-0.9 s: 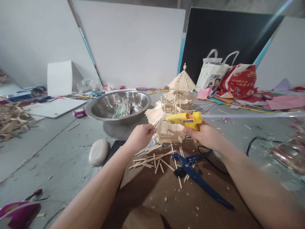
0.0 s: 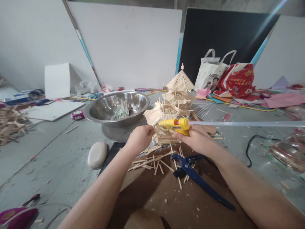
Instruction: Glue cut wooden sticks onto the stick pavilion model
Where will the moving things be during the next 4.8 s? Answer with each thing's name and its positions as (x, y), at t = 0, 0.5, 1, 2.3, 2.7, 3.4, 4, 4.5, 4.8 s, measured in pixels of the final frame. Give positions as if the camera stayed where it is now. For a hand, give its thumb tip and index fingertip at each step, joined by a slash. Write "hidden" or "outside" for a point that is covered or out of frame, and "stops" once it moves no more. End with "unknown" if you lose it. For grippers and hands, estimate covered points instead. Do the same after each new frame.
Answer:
yellow hot glue gun: (177, 125) (177, 125) (179, 124) (212, 127) (211, 128) (213, 130) stops
left hand: (154, 131)/(153, 137) (154, 130)/(152, 136) (154, 130)/(152, 138) (150, 147)/(153, 147) (156, 150)/(158, 148) (156, 150)/(159, 147) (153, 148)/(156, 142) (147, 141)/(150, 136) (148, 140)/(151, 139)
right hand: (175, 135)/(173, 131) (174, 135)/(173, 130) (177, 133)/(175, 128) (210, 122)/(211, 130) (211, 123)/(217, 129) (187, 122)/(183, 116) (188, 124)/(185, 120) (184, 129)/(182, 122) (183, 130)/(182, 125)

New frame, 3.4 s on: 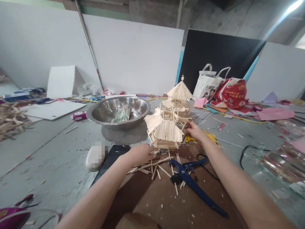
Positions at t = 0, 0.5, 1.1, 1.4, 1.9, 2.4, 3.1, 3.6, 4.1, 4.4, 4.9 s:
partly roofed stick pavilion model: (166, 129) (167, 129) (164, 131) (164, 131) (163, 130) (164, 133) stops
left hand: (154, 155)/(158, 152) (153, 152)/(155, 147) (146, 145)/(149, 141) (148, 145)/(150, 143) (149, 141)/(148, 139) (149, 140)/(149, 138) (145, 140)/(147, 135) (142, 132)/(144, 131) (138, 127)/(141, 123) (156, 159)/(157, 159) (153, 161)/(154, 155)
right hand: (185, 129)/(182, 123) (187, 131)/(184, 127) (182, 135)/(180, 129) (182, 136)/(181, 132) (180, 138)/(178, 137) (180, 146)/(176, 146) (179, 147)/(173, 145) (179, 145)/(176, 142) (183, 140)/(183, 142) (179, 150)/(180, 149) (177, 141)/(181, 139)

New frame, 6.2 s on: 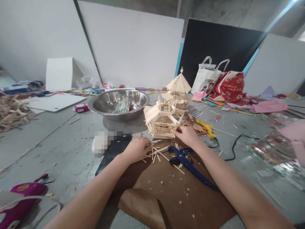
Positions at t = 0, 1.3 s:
left hand: (151, 145)/(151, 147) (124, 112)/(125, 110)
right hand: (174, 131)/(176, 133) (176, 125)/(174, 126)

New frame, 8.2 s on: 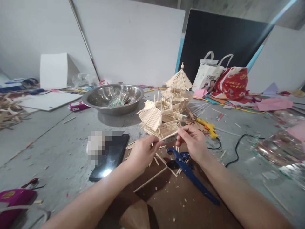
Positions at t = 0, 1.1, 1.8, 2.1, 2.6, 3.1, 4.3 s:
short wooden stick: (169, 136) (167, 146) (163, 147) (162, 145) (165, 144) (165, 147) (174, 150)
left hand: (161, 143)/(158, 147) (165, 151)/(163, 158) (160, 148)/(159, 153) (161, 150)/(161, 156) (158, 145)/(162, 143) (158, 151)/(163, 151) (156, 147)/(155, 149)
right hand: (179, 130)/(178, 134) (170, 144)/(168, 150) (166, 149)/(169, 151) (168, 145)/(169, 149) (169, 145)/(170, 151) (168, 149)/(171, 158) (170, 142)/(170, 145)

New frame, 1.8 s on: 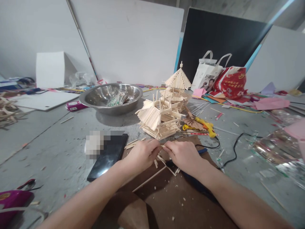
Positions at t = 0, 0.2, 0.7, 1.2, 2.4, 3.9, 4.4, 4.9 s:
short wooden stick: (162, 146) (161, 145) (163, 143) (164, 146) (173, 150) (153, 133) (155, 126) (155, 123)
left hand: (158, 148)/(157, 153) (159, 150)/(160, 156) (157, 144)/(161, 143) (157, 151)/(162, 150) (154, 147)/(154, 148) (152, 137)/(152, 140) (158, 131)/(155, 138) (158, 130)/(157, 130)
right hand: (165, 148)/(168, 151) (166, 145)/(168, 148) (168, 145)/(169, 151) (166, 149)/(170, 157) (169, 142)/(169, 144) (173, 134)/(170, 128) (174, 133)/(172, 131) (175, 132)/(173, 132)

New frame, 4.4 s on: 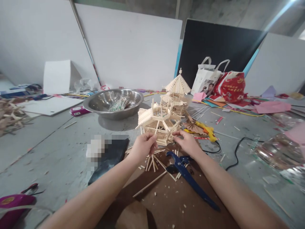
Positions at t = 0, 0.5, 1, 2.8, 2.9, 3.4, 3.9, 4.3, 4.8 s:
yellow hot glue gun: (207, 131) (207, 131) (205, 128) (192, 111) (186, 113) (176, 119) (176, 120) stops
left hand: (158, 135)/(156, 142) (158, 134)/(157, 135) (157, 134)/(157, 133) (156, 135)/(155, 137) stops
right hand: (175, 137)/(173, 135) (175, 137)/(173, 136) (199, 120)/(198, 121) (188, 124)/(183, 121) (184, 125)/(180, 121) (174, 127)/(177, 126) (175, 127)/(177, 126) (173, 127)/(178, 131) (175, 129)/(179, 128)

